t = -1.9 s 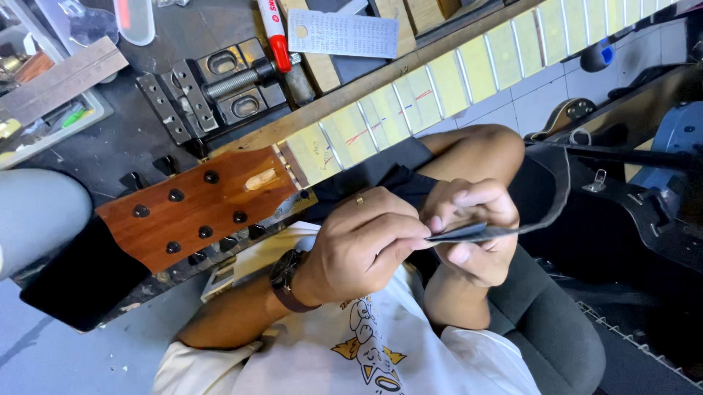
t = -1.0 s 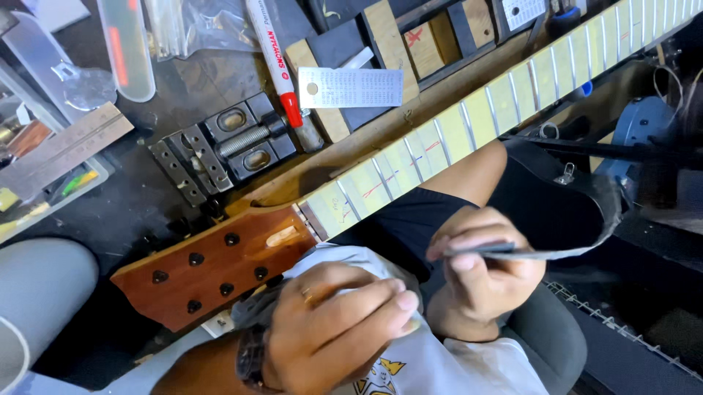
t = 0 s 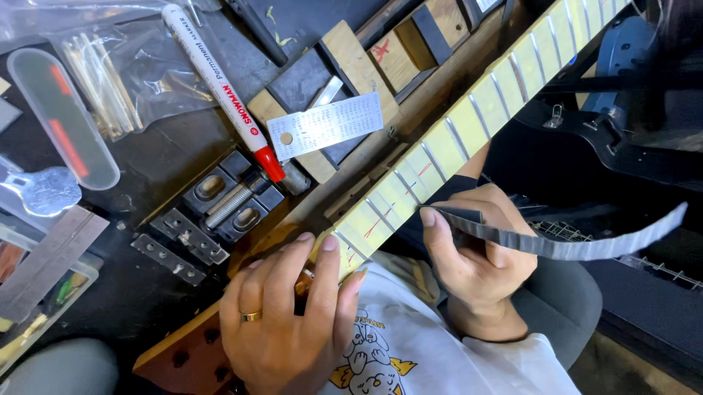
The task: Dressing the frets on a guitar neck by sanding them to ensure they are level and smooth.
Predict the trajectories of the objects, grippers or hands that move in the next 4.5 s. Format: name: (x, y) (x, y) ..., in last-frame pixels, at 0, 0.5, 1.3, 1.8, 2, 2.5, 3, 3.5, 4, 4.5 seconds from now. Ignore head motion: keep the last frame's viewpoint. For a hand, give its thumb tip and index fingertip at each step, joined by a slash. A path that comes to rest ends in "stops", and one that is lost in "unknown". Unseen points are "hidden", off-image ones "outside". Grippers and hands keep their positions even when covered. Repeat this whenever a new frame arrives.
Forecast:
dark gray sandpaper strip: (540, 247) (536, 245) (533, 298) (545, 233) (546, 245) (489, 297) (491, 323) (449, 290) (459, 319) (436, 296)
right hand: (425, 205)/(438, 216) (422, 189)/(444, 218) (417, 201)/(423, 204) (414, 179)/(434, 210) (427, 192)/(439, 203) (398, 181)/(419, 183) (409, 205)/(426, 199) (405, 194)/(424, 193) (414, 210)/(431, 208) (420, 209)/(434, 210)

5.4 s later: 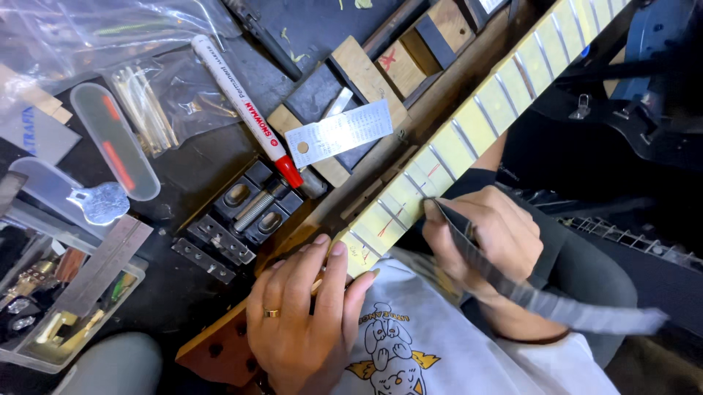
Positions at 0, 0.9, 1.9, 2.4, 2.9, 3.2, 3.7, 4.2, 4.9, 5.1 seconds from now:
dark gray sandpaper strip: (518, 293) (506, 313) (528, 277) (525, 229) (540, 256) (537, 261) (534, 265) (532, 298) (490, 274) (431, 260)
right hand: (429, 207)/(440, 209) (435, 211)/(450, 213) (438, 201)/(426, 202) (414, 174)/(408, 176) (441, 198)/(441, 202) (442, 197)/(446, 207) (431, 199)/(434, 193) (448, 215)/(453, 207) (442, 216)/(434, 195) (434, 184)/(415, 176)

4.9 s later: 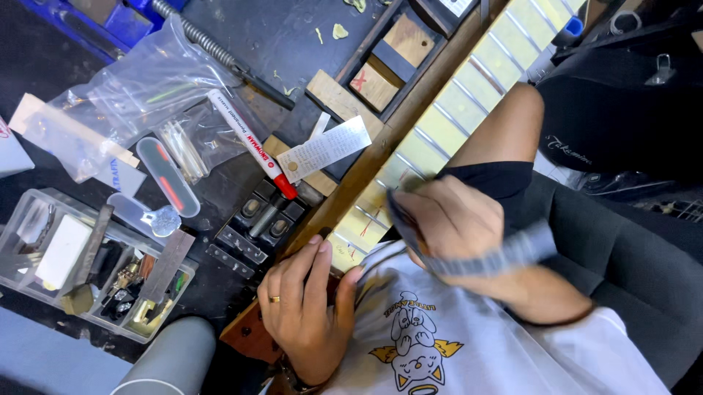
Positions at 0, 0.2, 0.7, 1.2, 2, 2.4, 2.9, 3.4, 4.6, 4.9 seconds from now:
dark gray sandpaper strip: (450, 266) (394, 254) (484, 284) (518, 206) (480, 244) (506, 249) (494, 247) (448, 161) (458, 155) (494, 221)
left hand: (360, 269)/(326, 245) (357, 271)/(325, 247) (359, 269)/(325, 246) (357, 265)/(326, 244) (352, 273)/(324, 244) (346, 274)/(322, 245) (360, 265)/(316, 253) (363, 267)/(320, 258) (356, 271)/(316, 253) (345, 272)/(317, 251)
right hand: (399, 215)/(399, 195) (387, 187)/(380, 181) (406, 214)/(409, 202) (415, 201)/(425, 196) (382, 192)/(389, 196) (405, 211)/(417, 215) (403, 215)/(419, 217) (384, 163)/(405, 175) (377, 167)/(395, 193) (396, 201)/(413, 214)

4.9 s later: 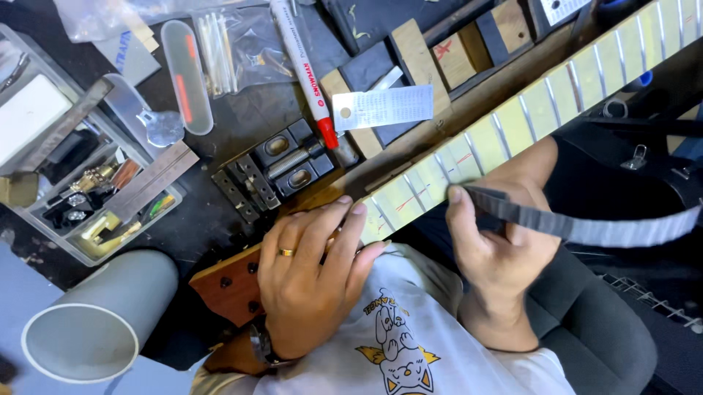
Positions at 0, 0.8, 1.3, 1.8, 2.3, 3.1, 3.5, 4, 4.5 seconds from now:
dark gray sandpaper strip: (566, 227) (555, 296) (583, 270) (570, 269) (561, 244) (569, 277) (549, 258) (402, 179) (457, 282)
right hand: (457, 181)/(470, 200) (466, 196)/(474, 201) (487, 203)/(493, 203) (471, 196)/(479, 199) (461, 190)/(473, 194) (480, 195)/(481, 197) (454, 184)/(459, 185) (446, 150)/(446, 157) (468, 199)/(471, 194)

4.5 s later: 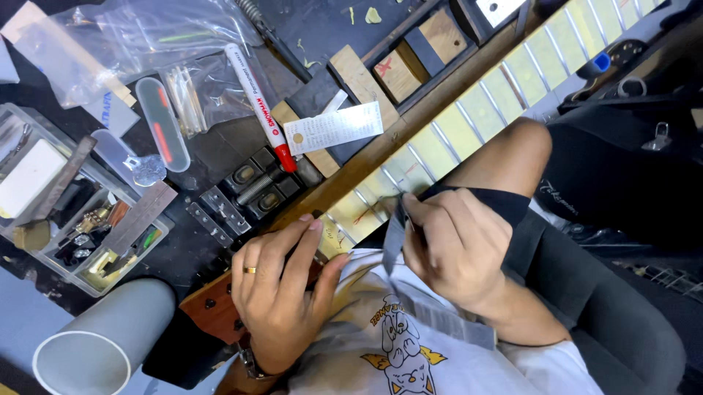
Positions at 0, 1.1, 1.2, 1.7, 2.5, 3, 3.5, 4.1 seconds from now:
dark gray sandpaper strip: (401, 291) (564, 312) (546, 345) (422, 324) (459, 264) (462, 299) (445, 314) (511, 282)
left hand: (345, 254)/(320, 225) (409, 321)/(397, 303) (435, 304)/(430, 280) (443, 278)/(453, 250) (439, 292)/(447, 271) (435, 289)/(440, 285) (438, 344)/(453, 301) (443, 298)/(441, 285)
right hand: (404, 210)/(412, 204) (464, 260)/(470, 255) (456, 276)/(462, 267) (442, 276)/(445, 255) (481, 258)/(444, 250) (458, 322)/(450, 272) (436, 324)/(443, 289) (465, 287)/(455, 263)

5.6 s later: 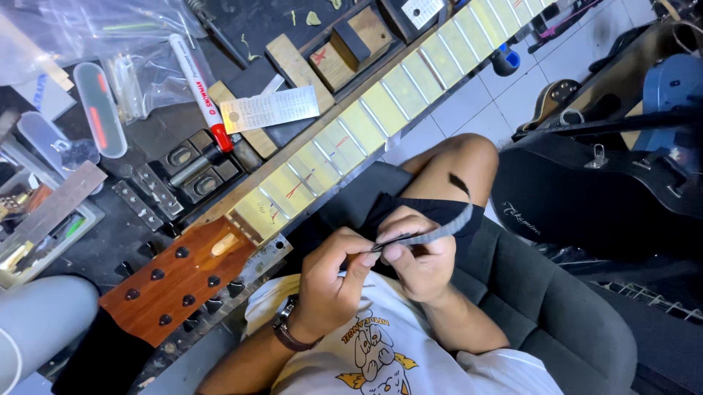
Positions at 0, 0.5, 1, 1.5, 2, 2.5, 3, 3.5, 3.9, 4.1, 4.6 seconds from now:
dark gray sandpaper strip: (445, 229) (475, 153) (466, 141) (659, 73) (653, 7) (627, 8) outside (629, 3) (637, 9) (635, 8) (637, 15)
left hand: (367, 252)/(372, 255) (358, 250)/(366, 233) (362, 253)/(372, 238) (351, 256)/(362, 244) (339, 266)/(347, 255) (283, 290)/(289, 272) (254, 291)/(255, 275) (211, 249)/(197, 233) (219, 234)/(207, 220) (220, 228)/(208, 216) (218, 220)/(211, 212)
right hand: (390, 249)/(380, 240) (412, 135)/(413, 138) (415, 135)/(410, 136) (595, 42)/(584, 43) outside/(574, 18) outside/(566, 39) outside/(572, 18) outside/(566, 20) outside/(569, 13) outside/(572, 7) (579, 3)/(564, 19)

